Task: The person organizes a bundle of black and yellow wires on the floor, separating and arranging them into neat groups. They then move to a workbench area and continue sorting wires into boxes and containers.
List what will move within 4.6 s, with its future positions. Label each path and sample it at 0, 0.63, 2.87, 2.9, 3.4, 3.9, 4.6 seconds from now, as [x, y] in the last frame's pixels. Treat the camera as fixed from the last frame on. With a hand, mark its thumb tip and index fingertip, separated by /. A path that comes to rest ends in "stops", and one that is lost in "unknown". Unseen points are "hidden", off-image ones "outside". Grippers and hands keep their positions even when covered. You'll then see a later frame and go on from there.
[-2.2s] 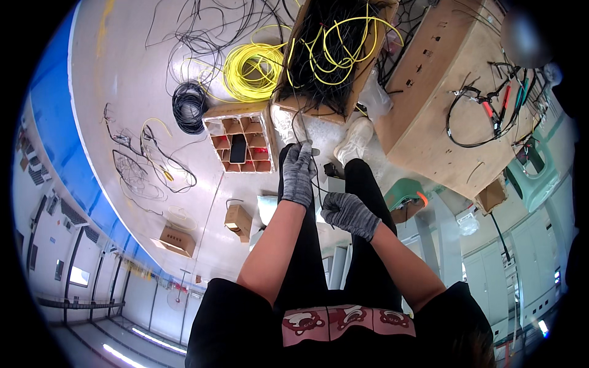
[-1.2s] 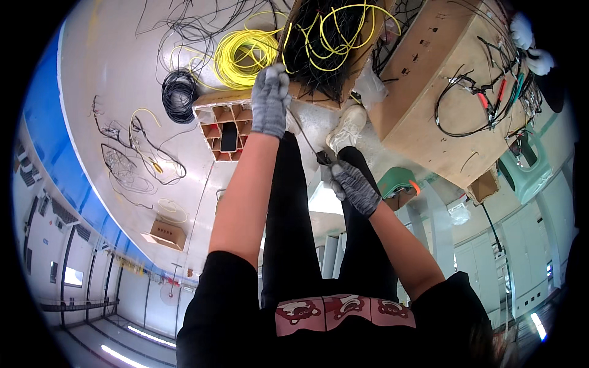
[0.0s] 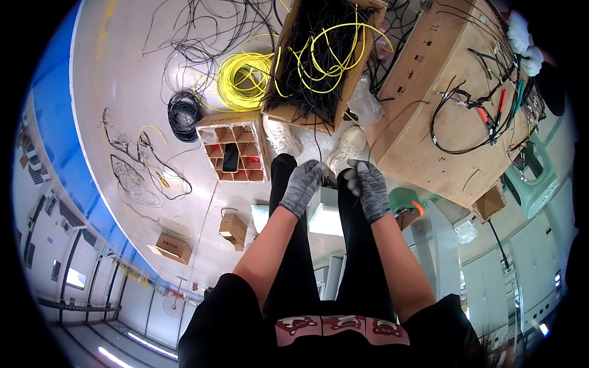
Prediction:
thin black wire: [372, 151] [361, 167] [324, 234] [325, 238] [300, 272] [270, 305] [361, 356]
left hand: [321, 166]/[323, 169] [312, 165]/[308, 161] [280, 161]/[288, 151] [271, 161]/[278, 151] [222, 230]/[225, 223] [190, 259]/[186, 249] [269, 329]/[268, 319]
right hand: [361, 163]/[352, 163] [362, 186]/[355, 190] [353, 269]/[345, 274] [353, 273]/[346, 278] [365, 300]/[361, 301] [360, 332]/[360, 333] [432, 363]/[431, 361]

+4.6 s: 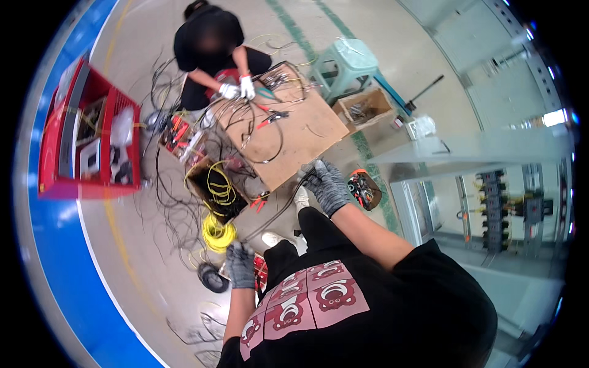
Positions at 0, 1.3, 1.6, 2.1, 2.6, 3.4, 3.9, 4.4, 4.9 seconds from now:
thin black wire: [279, 213] [362, 129] [354, 122] [365, 100] [378, 72] hidden hidden hidden hidden
left hand: [237, 245]/[236, 243] [361, 129]/[358, 128] [349, 114]/[345, 114] [363, 97]/[361, 102] [376, 72]/[372, 74] [353, 57]/[349, 57] [352, 59]/[346, 59] [355, 54]/[355, 53] [355, 59]/[354, 57]
right hand: [319, 162]/[316, 163] [367, 129]/[364, 136] [362, 123]/[358, 125] [369, 103]/[369, 106] [383, 70]/[382, 71] [395, 93]/[395, 93] stops

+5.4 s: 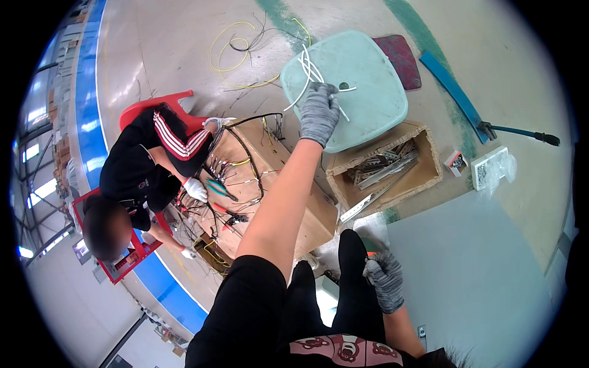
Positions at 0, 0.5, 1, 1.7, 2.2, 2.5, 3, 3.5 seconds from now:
thin black wire: hidden hidden hidden [363, 277] [328, 306] [271, 343] outside outside
white sleeve tube: [324, 90] [324, 90] [324, 91] [308, 100] [266, 231] [212, 286] [176, 356] [186, 367]
white sleeve tube: [327, 91] [327, 90] [329, 98] [342, 92] [342, 92] [342, 92] [342, 92] hidden
white sleeve tube: hidden [325, 99] [330, 95] [348, 114] [348, 114] [348, 114] [348, 114] hidden
left hand: [332, 98]/[332, 90] [315, 79]/[302, 84] [325, 87]/[316, 86] [310, 98]/[309, 100] [230, 225]/[239, 222] [179, 285]/[181, 286] outside/[178, 365] outside
right hand: [370, 263]/[369, 264] [371, 262]/[371, 263] [370, 263]/[369, 264] [372, 258]/[371, 256] [322, 271]/[317, 250] [254, 320]/[250, 313] outside outside

